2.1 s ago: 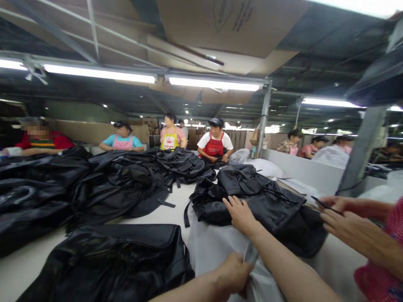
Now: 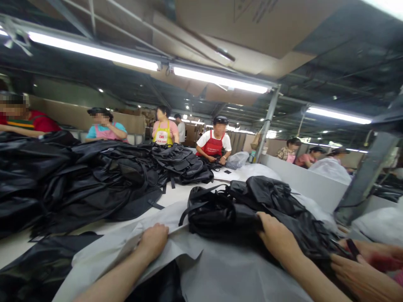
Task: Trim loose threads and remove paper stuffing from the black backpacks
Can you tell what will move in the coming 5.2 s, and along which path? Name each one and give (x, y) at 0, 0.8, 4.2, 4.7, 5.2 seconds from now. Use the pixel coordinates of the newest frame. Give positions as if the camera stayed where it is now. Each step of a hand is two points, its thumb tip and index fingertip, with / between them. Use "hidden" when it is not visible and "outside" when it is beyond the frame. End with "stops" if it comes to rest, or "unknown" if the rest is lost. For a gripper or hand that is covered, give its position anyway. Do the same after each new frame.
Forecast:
black backpack with buckled pockets: (57, 268) (57, 268) outside outside outside
black backpack: (233, 214) (237, 223) (233, 232) stops
white stuffing paper sheet: (139, 252) (153, 244) hidden hidden hidden
left hand: (165, 231)/(166, 235) (164, 240)/(166, 241) outside outside outside
right hand: (265, 228)/(258, 217) (200, 217)/(199, 214) unknown

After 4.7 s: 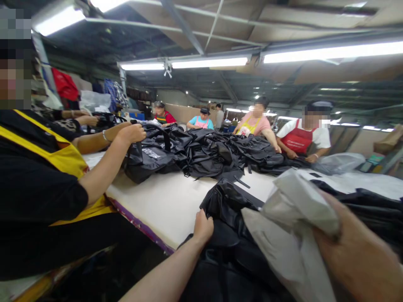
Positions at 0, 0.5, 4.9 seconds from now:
black backpack with buckled pockets: (230, 252) (223, 230) (246, 232)
left hand: (208, 217)/(203, 210) (207, 209)/(206, 195) (199, 208)/(198, 219)

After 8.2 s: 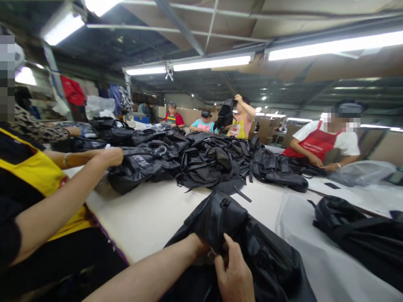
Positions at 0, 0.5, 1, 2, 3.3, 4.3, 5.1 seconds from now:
black backpack with buckled pockets: (242, 252) (228, 251) (231, 254) (220, 257) (202, 259) stops
white stuffing paper sheet: (321, 260) (321, 260) (321, 260) (321, 260) (321, 260) outside outside
right hand: (221, 254)/(223, 236) (223, 252)/(220, 232) (220, 256)/(212, 236) (216, 263)/(209, 244) outside outside outside

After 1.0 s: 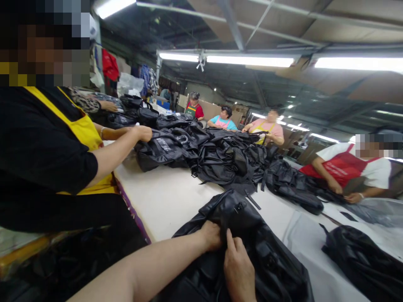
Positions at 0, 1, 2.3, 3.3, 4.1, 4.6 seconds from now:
black backpack with buckled pockets: (242, 252) (232, 250) (215, 247) stops
white stuffing paper sheet: (315, 264) (315, 264) (315, 264) outside outside outside
left hand: (229, 236)/(231, 235) (217, 262)/(224, 242) (236, 265)/(244, 243) (219, 237)/(222, 222) (280, 275)/(277, 273) outside
right hand: (233, 250)/(227, 230) (229, 255)/(224, 236) outside outside outside outside

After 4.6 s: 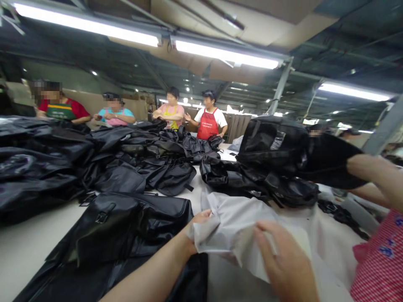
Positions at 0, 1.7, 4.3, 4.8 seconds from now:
black backpack with buckled pockets: (120, 252) (120, 252) outside (122, 296)
white stuffing paper sheet: (246, 231) (139, 221) hidden (224, 265)
black backpack: (286, 151) (256, 172) (250, 183) (250, 183)
left hand: (225, 221)/(227, 214) (50, 273)/(58, 273) (145, 262)/(153, 243) (143, 252)/(146, 249)
right hand: (256, 232)/(255, 222) (268, 165)/(272, 147) unknown

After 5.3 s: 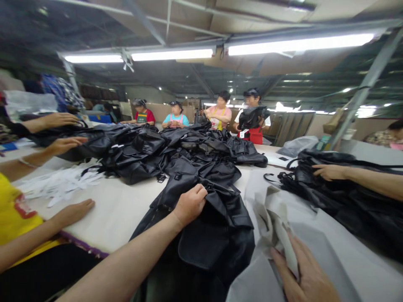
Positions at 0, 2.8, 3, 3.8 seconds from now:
black backpack with buckled pockets: (198, 239) (199, 223) (197, 225) (195, 247)
white stuffing paper sheet: (274, 252) hidden (191, 244) (212, 257)
left hand: (203, 197)/(206, 198) (208, 211)/(218, 197) (209, 204)/(217, 196) (216, 252)/(221, 247)

